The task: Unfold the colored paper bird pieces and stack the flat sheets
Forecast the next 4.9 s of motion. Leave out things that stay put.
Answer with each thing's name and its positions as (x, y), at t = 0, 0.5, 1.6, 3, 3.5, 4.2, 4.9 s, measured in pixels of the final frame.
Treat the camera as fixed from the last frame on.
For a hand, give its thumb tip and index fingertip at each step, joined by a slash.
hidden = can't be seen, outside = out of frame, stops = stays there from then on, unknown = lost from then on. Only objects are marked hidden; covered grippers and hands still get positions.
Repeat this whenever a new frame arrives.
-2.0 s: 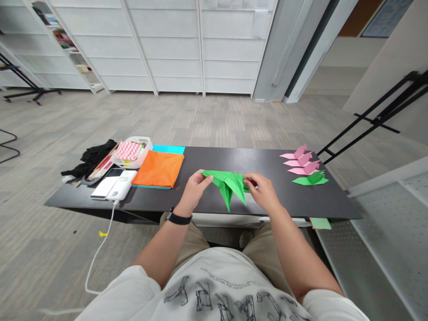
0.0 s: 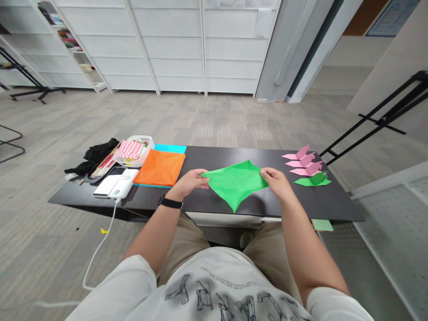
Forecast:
green origami paper bird: (235, 183) (226, 177) (229, 185) (231, 184) (232, 171) (162, 169) (164, 169)
left hand: (211, 179)/(212, 175) (200, 170)/(207, 164) (226, 189)/(226, 175) (234, 207)/(234, 198) (211, 171)/(213, 172) (148, 179)/(144, 181) (172, 176)/(173, 170)
right hand: (260, 170)/(258, 175) (251, 182)/(245, 181) (234, 182)/(230, 171) (245, 192)/(240, 180) (265, 180)/(265, 168) (262, 179)/(265, 167) (259, 180)/(263, 168)

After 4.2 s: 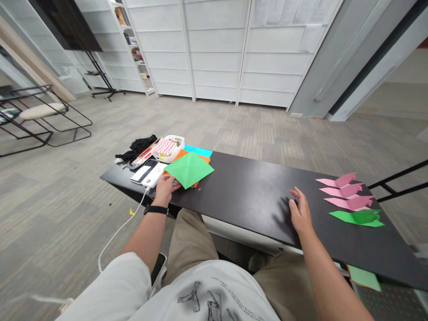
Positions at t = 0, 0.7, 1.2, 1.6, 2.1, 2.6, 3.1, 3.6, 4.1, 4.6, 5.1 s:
green origami paper bird: (358, 218) (358, 218) (358, 218) (358, 218) (352, 220) (257, 209) (254, 210) (253, 201) (254, 196) (260, 192) (259, 195)
left hand: (176, 176)/(172, 177) (196, 177)/(197, 171) (197, 175)/(193, 167) (204, 170)/(202, 162) (248, 191)/(250, 187) (267, 204)/(262, 201) (263, 210)/(259, 205) (258, 199)/(254, 192) (254, 197)/(252, 195) (255, 197)/(255, 196) (258, 202)/(256, 200)
right hand: (290, 201)/(295, 188) (287, 201)/(292, 188) (287, 201)/(292, 189) (349, 220)/(362, 216) (370, 221)/(367, 219) (273, 204)/(270, 202) (274, 196)/(270, 201) (261, 201)/(260, 200) (262, 198)/(260, 196) (259, 198)/(261, 195) (262, 200)/(263, 200)

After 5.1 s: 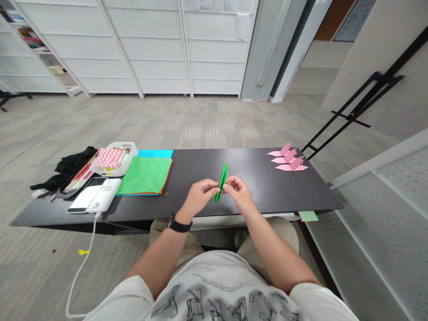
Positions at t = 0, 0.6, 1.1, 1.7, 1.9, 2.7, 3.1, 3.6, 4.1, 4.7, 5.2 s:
green origami paper bird: (221, 182) (219, 183) (218, 186) (228, 190) (228, 192) (227, 192) (223, 196) (224, 185) (228, 182) (218, 186) (217, 186)
left hand: (220, 189)/(220, 187) (214, 182)/(215, 180) (210, 184)/(214, 183) (219, 193)/(218, 193) (221, 196)/(220, 192) (219, 194)/(221, 196) (215, 191)/(217, 193) (218, 191)/(219, 191) (217, 192)/(222, 191) (214, 184)/(211, 181) (212, 184)/(208, 183)
right hand: (223, 186)/(225, 185) (220, 187)/(220, 185) (220, 186)/(220, 187) (224, 189)/(222, 189) (226, 192)/(224, 193) (228, 193)/(227, 193) (226, 201)/(227, 199) (229, 184)/(231, 185) (230, 186)/(225, 183) (226, 187)/(225, 177) (222, 188)/(226, 180)

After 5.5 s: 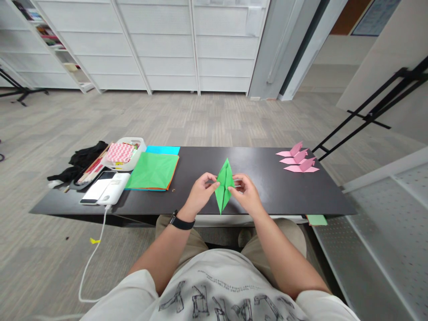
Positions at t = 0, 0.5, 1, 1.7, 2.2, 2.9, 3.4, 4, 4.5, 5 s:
green origami paper bird: (224, 185) (225, 186) (225, 184) (225, 190) (230, 188) (225, 184) (233, 182) (221, 177) (219, 189) (223, 186)
left hand: (220, 184)/(216, 183) (221, 186)/(219, 183) (221, 182)/(219, 178) (219, 183)/(217, 183) (211, 186)/(209, 186) (200, 176)/(198, 179) (203, 185)/(204, 179) (194, 163)/(200, 164) (223, 190)/(222, 179) (224, 188)/(224, 175)
right hand: (229, 188)/(231, 181) (228, 188)/(231, 182) (231, 188)/(228, 189) (238, 183)/(233, 181) (244, 183)/(241, 184) (246, 191)/(244, 175) (252, 171)/(256, 177) (238, 189)/(232, 188) (231, 204)/(227, 200) (233, 179)/(233, 168)

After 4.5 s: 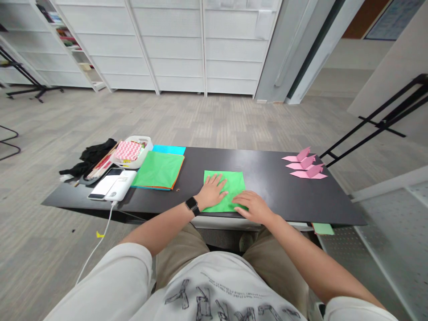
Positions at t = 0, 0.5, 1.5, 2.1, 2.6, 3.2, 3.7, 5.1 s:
green origami paper bird: (224, 191) (228, 188) (227, 187) (227, 186) (228, 184) (184, 152) (155, 169) (157, 170)
left hand: (228, 192)/(227, 180) (228, 190)/(229, 177) (229, 203)/(232, 186) (225, 205)/(226, 181) (228, 203)/(225, 203) (162, 155)/(160, 157) (146, 180)/(143, 184) (148, 187)/(146, 189)
right hand: (236, 207)/(231, 202) (238, 182)/(238, 170) (234, 185)/(235, 172) (239, 198)/(237, 182) (242, 194)/(239, 179) (262, 182)/(264, 170) (258, 183)/(262, 171) (253, 184)/(259, 171)

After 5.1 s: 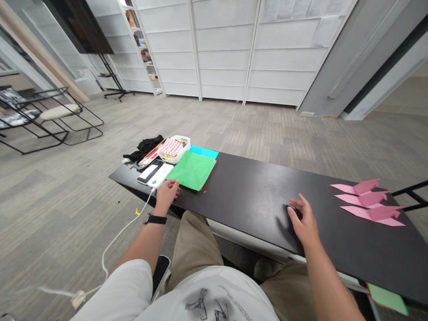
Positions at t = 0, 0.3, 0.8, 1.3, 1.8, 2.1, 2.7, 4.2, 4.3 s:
pink origami paper bird: (374, 214) (374, 214) (374, 214) (374, 214) (376, 213) (298, 212) (250, 210) stops
left hand: (181, 183)/(180, 184) (195, 186)/(195, 180) (194, 183)/(195, 178) (245, 193)/(248, 189) (246, 193)/(249, 190) (260, 196)/(261, 191) (262, 204)/(259, 199) (262, 210)/(258, 204) (262, 210)/(258, 204)
right hand: (289, 208)/(299, 195) (288, 208)/(298, 195) (289, 208)/(298, 195) (352, 216)/(371, 214) (397, 217)/(399, 214) (321, 209)/(315, 207) (271, 201)/(266, 198) (277, 198)/(276, 199) (280, 197)/(279, 198)

